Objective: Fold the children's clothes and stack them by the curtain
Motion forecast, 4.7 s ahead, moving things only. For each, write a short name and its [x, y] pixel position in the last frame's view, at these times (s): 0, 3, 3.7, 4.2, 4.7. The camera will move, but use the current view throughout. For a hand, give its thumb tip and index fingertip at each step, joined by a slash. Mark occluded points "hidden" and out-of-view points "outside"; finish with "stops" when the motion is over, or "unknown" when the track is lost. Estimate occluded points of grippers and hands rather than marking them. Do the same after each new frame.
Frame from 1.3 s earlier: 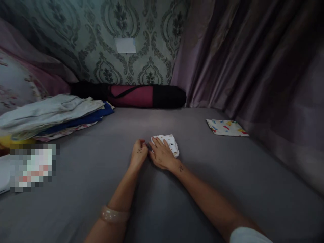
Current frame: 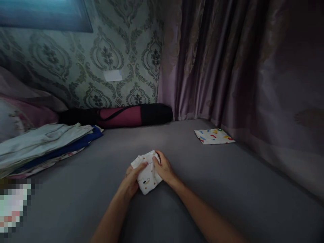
folded white printed baby garment: [148, 172] [213, 129] [212, 134] stops
left hand: [149, 163]/[147, 157] [150, 172]/[154, 167] [149, 169]/[152, 165] [145, 168]/[150, 170] [68, 169]/[74, 167]
right hand: [154, 157]/[154, 151] [210, 126]/[211, 123] unknown

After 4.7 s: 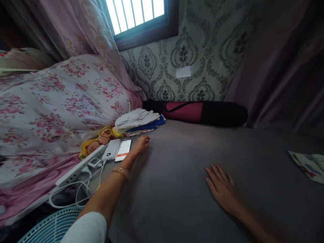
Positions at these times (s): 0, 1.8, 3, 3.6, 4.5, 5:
white long-sleeved child's shirt: [137, 119] [149, 118] [186, 147] [187, 159] [201, 154] [211, 145]
left hand: [148, 142]/[150, 141] [152, 97]/[148, 96] [203, 149]/[200, 134] [193, 154]/[192, 149] [196, 136]/[195, 136] [195, 111]/[194, 113]
right hand: [206, 180]/[205, 170] [206, 179]/[205, 169] [209, 174]/[209, 169] [208, 182]/[207, 173] [255, 158]/[256, 154] [300, 120]/[283, 118]

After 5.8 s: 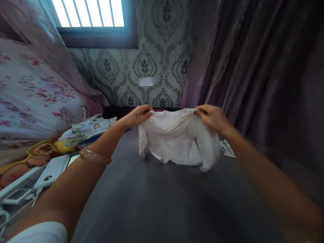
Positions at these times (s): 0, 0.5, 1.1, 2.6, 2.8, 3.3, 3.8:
white long-sleeved child's shirt: [175, 137] [169, 129] [173, 126] [173, 138] [174, 143] [164, 178] [163, 171]
left hand: [152, 112]/[152, 112] [156, 109]/[154, 110] [156, 99]/[154, 99] [138, 114]/[140, 110] [133, 102]/[133, 101] [150, 141]/[149, 142] [149, 139]/[148, 139]
right hand: [196, 110]/[193, 110] [197, 109]/[194, 108] [198, 107]/[196, 106] [216, 114]/[210, 109] [225, 105]/[215, 102] [181, 144]/[181, 145] [179, 141]/[180, 143]

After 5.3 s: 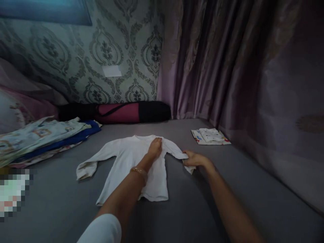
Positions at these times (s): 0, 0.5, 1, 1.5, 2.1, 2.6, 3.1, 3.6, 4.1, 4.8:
left hand: [161, 143]/[164, 140] [164, 145]/[163, 140] [161, 144]/[163, 140] [163, 142]/[165, 139] [166, 143]/[164, 138] stops
right hand: [186, 165]/[183, 157] [198, 153]/[193, 153] [201, 150]/[198, 152] [196, 145]/[195, 147] [201, 146]/[200, 146] [205, 149]/[204, 149] [206, 147]/[206, 149] [167, 145]/[168, 141] [184, 150]/[189, 145] [191, 152]/[198, 148]

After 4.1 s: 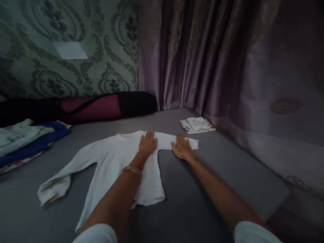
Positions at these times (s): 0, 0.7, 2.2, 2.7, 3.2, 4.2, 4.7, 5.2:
white long-sleeved child's shirt: [127, 169] [127, 169] [130, 165] [133, 164] [136, 162] [136, 163] [133, 162] [128, 167]
right hand: [174, 143]/[179, 136] [181, 144]/[187, 138] [100, 148]/[101, 142] [93, 153]/[99, 143] [93, 152]/[98, 143] [92, 153]/[101, 141] unknown

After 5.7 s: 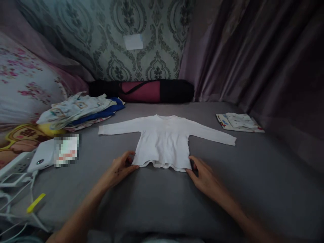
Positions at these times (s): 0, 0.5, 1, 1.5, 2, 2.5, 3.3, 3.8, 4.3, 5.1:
left hand: [138, 165]/[137, 155] [135, 164]/[139, 156] [131, 159]/[134, 160] [126, 159]/[132, 161] unknown
right hand: [189, 169]/[187, 159] [187, 167]/[186, 159] [198, 169]/[191, 158] [201, 170]/[193, 161] [196, 164]/[194, 166] [166, 135]/[166, 128] [171, 181]/[164, 163] [194, 139]/[190, 140] [194, 134]/[191, 135] [193, 135]/[188, 135]

